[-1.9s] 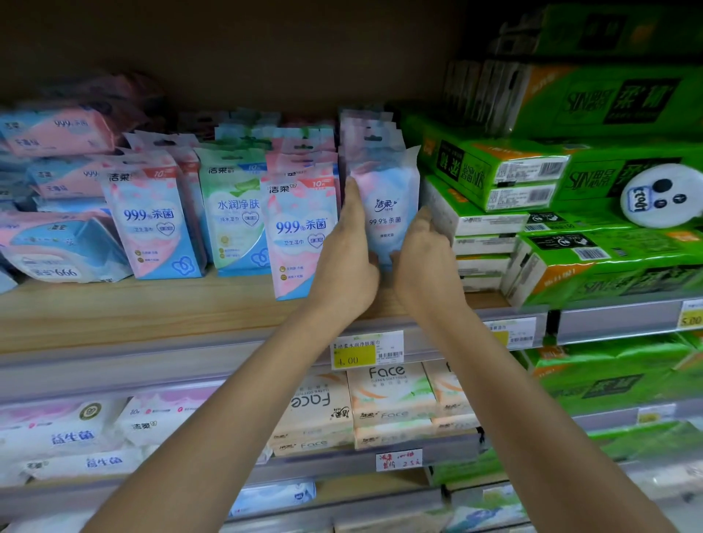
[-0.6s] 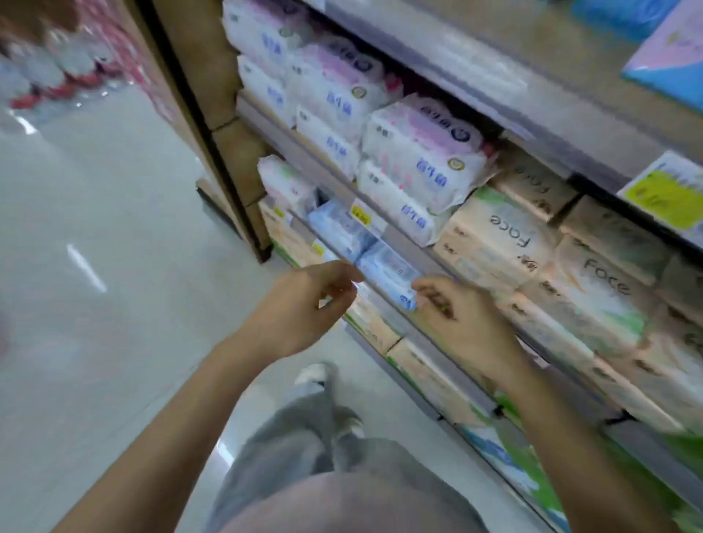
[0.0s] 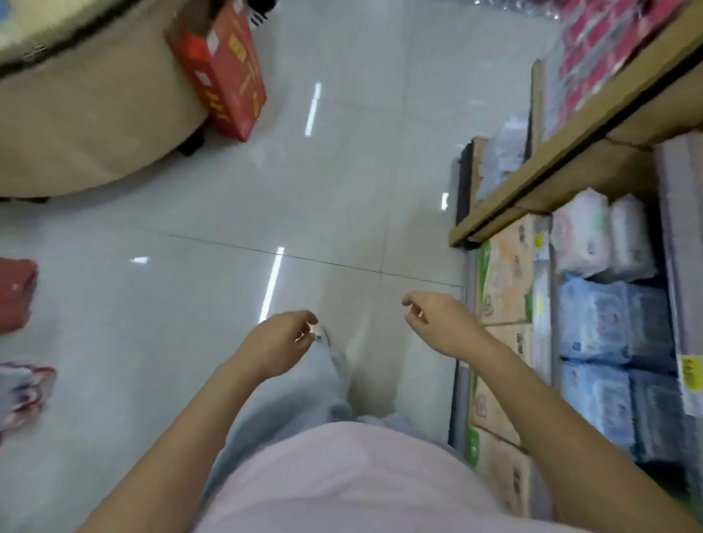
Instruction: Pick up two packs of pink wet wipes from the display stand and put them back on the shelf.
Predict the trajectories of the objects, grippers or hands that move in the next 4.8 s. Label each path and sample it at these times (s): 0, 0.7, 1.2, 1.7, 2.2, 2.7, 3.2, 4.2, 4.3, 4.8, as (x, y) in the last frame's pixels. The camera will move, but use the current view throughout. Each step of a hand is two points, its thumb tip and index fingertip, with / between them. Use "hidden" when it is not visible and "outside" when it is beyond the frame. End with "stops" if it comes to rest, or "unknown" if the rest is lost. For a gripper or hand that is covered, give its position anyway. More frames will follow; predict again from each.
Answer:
pink 99.9% wet wipes pack: hidden outside outside outside outside outside outside outside outside (125, 9)
pink 99.9% wet wipes pack: hidden hidden hidden hidden hidden hidden outside outside outside (75, 47)
left hand: (312, 329)/(317, 318) (195, 142)/(198, 145) (151, 120)/(155, 124) outside outside outside outside outside outside outside
right hand: (405, 307)/(401, 296) (322, 132)/(320, 136) (189, 17)/(188, 25) (118, 12)/(124, 23) outside outside outside outside outside (64, 39)/(95, 55)

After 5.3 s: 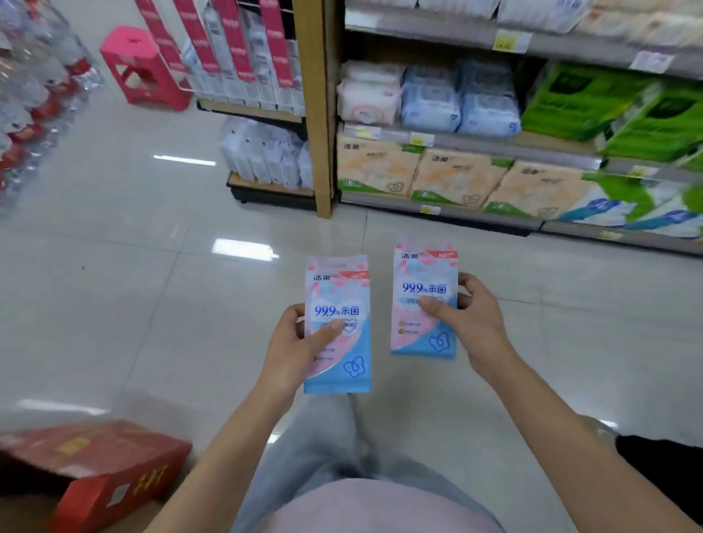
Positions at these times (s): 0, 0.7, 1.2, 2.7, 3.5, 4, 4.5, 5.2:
pink 99.9% wet wipes pack: (337, 324) (511, 40) outside outside outside outside outside hidden
pink 99.9% wet wipes pack: (425, 299) (547, 123) outside hidden hidden hidden hidden hidden
left hand: (343, 316)/(327, 308) (513, 45)/(495, 41) outside outside outside outside outside (499, 210)/(489, 211)
right hand: (424, 296)/(443, 276) (544, 121)/(562, 119) outside outside outside outside outside (523, 160)/(510, 166)

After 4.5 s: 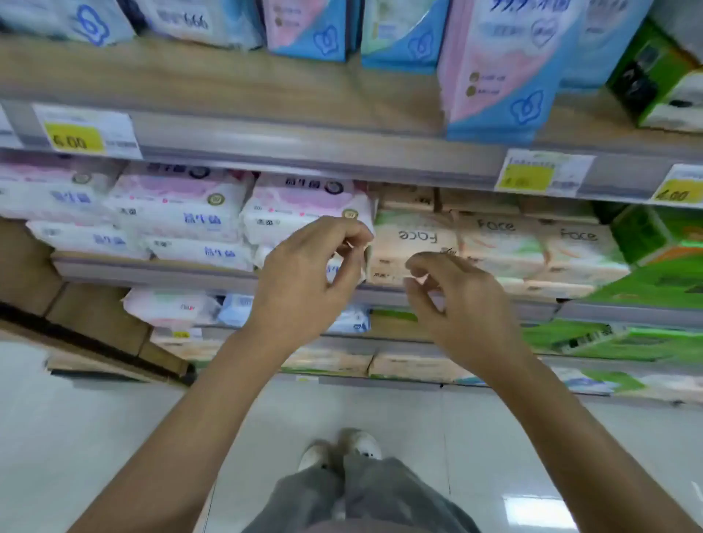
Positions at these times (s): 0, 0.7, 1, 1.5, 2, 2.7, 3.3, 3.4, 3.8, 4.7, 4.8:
left hand: (354, 244)/(366, 235) outside outside outside unknown
right hand: (413, 275)/(410, 267) (312, 476)/(304, 469) outside outside outside unknown

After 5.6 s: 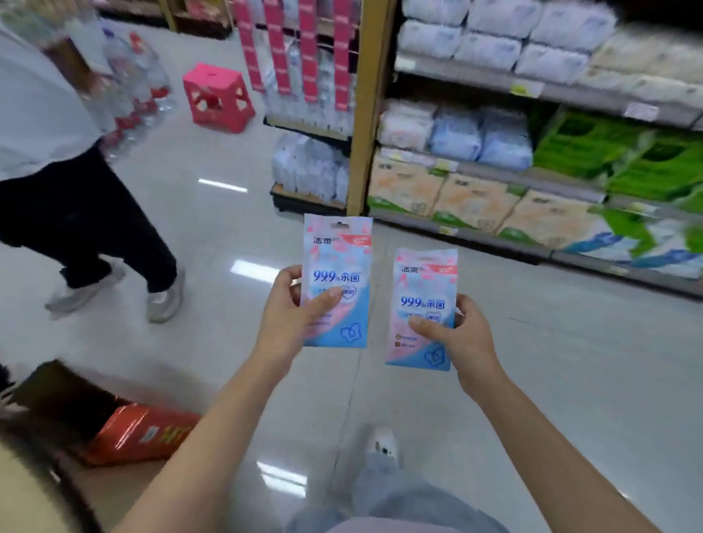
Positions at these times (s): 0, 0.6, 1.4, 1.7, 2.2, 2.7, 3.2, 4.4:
pink 99.9% wet wipes pack: (337, 281) (518, 132) outside outside outside outside outside outside
pink 99.9% wet wipes pack: (423, 309) (599, 130) (682, 3) outside outside outside hidden hidden
left hand: (340, 292)/(319, 279) (521, 134)/(503, 123) outside outside outside outside outside (540, 8)/(535, 10)
right hand: (409, 321)/(433, 302) (582, 140)/(607, 132) (667, 11)/(684, 8) outside outside outside outside (547, 32)/(543, 30)

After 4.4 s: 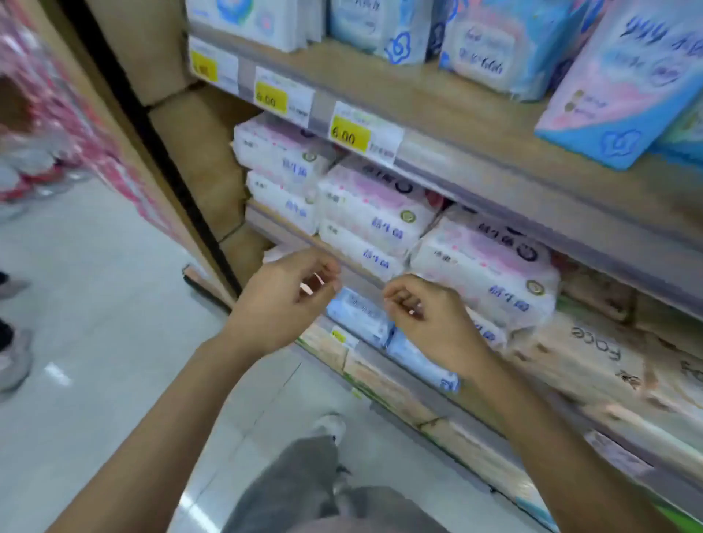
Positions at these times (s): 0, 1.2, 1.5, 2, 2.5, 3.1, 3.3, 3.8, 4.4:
left hand: (342, 281)/(340, 277) outside outside unknown
right hand: (388, 305)/(382, 298) outside outside unknown

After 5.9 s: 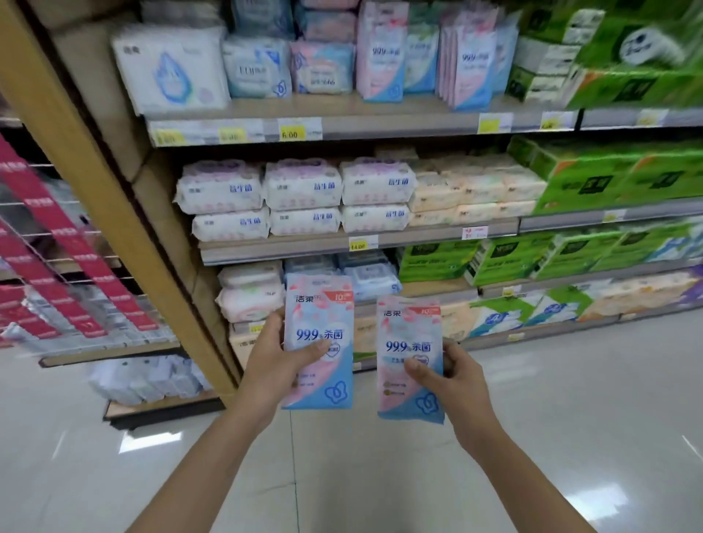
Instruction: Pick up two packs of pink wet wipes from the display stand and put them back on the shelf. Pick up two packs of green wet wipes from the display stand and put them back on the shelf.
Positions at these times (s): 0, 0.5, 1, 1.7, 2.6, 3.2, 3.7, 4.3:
pink 99.9% wet wipes pack: (410, 358) (429, 157) (394, 57) (389, 4) (389, 4) (389, 4) hidden hidden
pink 99.9% wet wipes pack: (319, 342) (362, 176) (342, 90) (376, 66) (385, 82) (381, 80) (381, 80) hidden
left hand: (331, 334)/(314, 307) (376, 164)/(358, 146) (362, 77)/(341, 59) (387, 57)/(370, 34) (390, 69)/(370, 31) (367, 73)/(365, 61) (325, 237)/(324, 239) outside
right hand: (408, 357)/(417, 341) (426, 169)/(430, 158) (393, 64)/(398, 55) (416, 41)/(417, 40) (392, 79)/(405, 51) (413, 70)/(414, 59) (358, 238)/(355, 240) (343, 448)/(331, 462)

